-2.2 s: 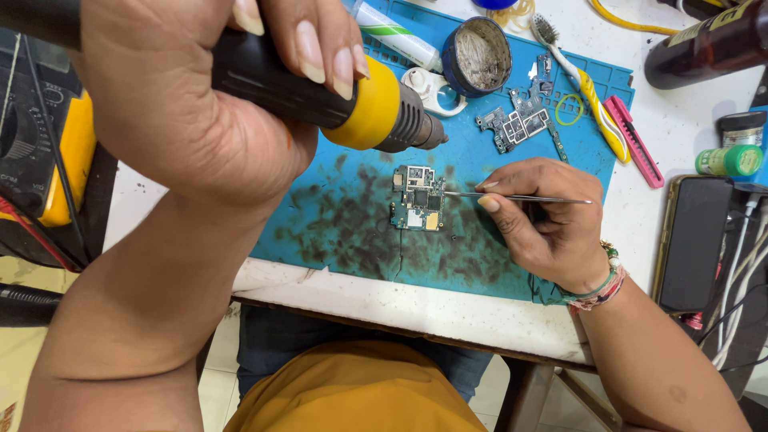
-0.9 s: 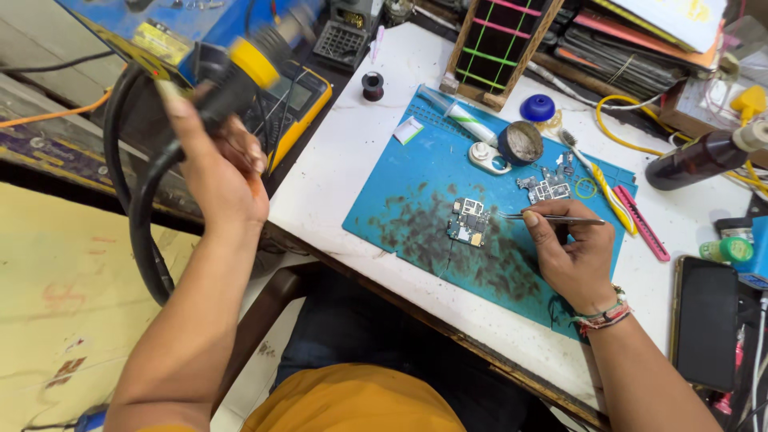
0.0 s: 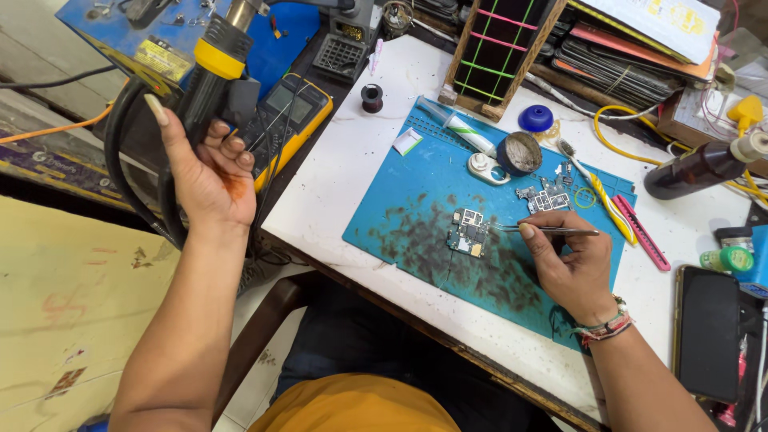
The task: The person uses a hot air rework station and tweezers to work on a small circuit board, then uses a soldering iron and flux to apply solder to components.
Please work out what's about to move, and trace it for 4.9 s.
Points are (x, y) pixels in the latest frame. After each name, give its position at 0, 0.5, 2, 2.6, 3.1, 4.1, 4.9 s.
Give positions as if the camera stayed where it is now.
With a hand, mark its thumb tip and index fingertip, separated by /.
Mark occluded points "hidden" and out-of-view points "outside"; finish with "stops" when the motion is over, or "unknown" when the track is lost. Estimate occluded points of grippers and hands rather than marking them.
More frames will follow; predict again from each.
metal tweezers: (550, 230) (545, 231) (547, 246) (545, 262) stops
left hand: (154, 114)/(206, 119) (166, 116)/(217, 124) (457, 255)/(473, 209) (458, 260)/(473, 218) (461, 266)/(476, 223) stops
right hand: (525, 228)/(528, 222) (522, 230)/(526, 223) (527, 240)/(531, 231) (525, 261)/(529, 254) stops

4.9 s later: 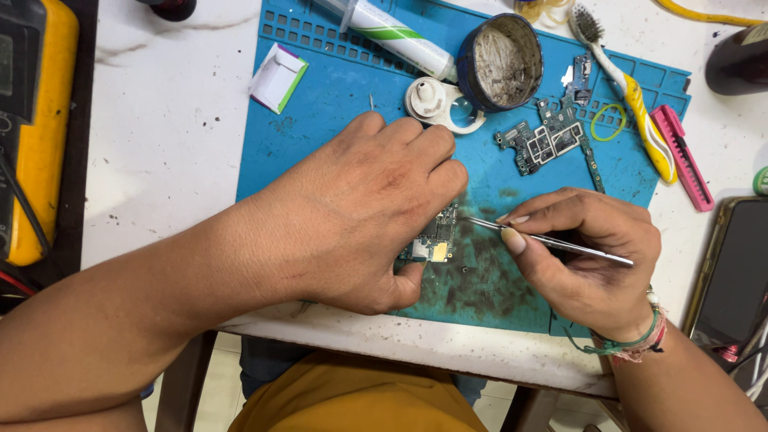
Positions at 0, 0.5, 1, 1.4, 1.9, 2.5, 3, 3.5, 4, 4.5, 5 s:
metal tweezers: (547, 240) (548, 262) (546, 252) stops
right hand: (516, 234)/(521, 229) (511, 258)/(521, 250) (509, 246)/(521, 241) stops

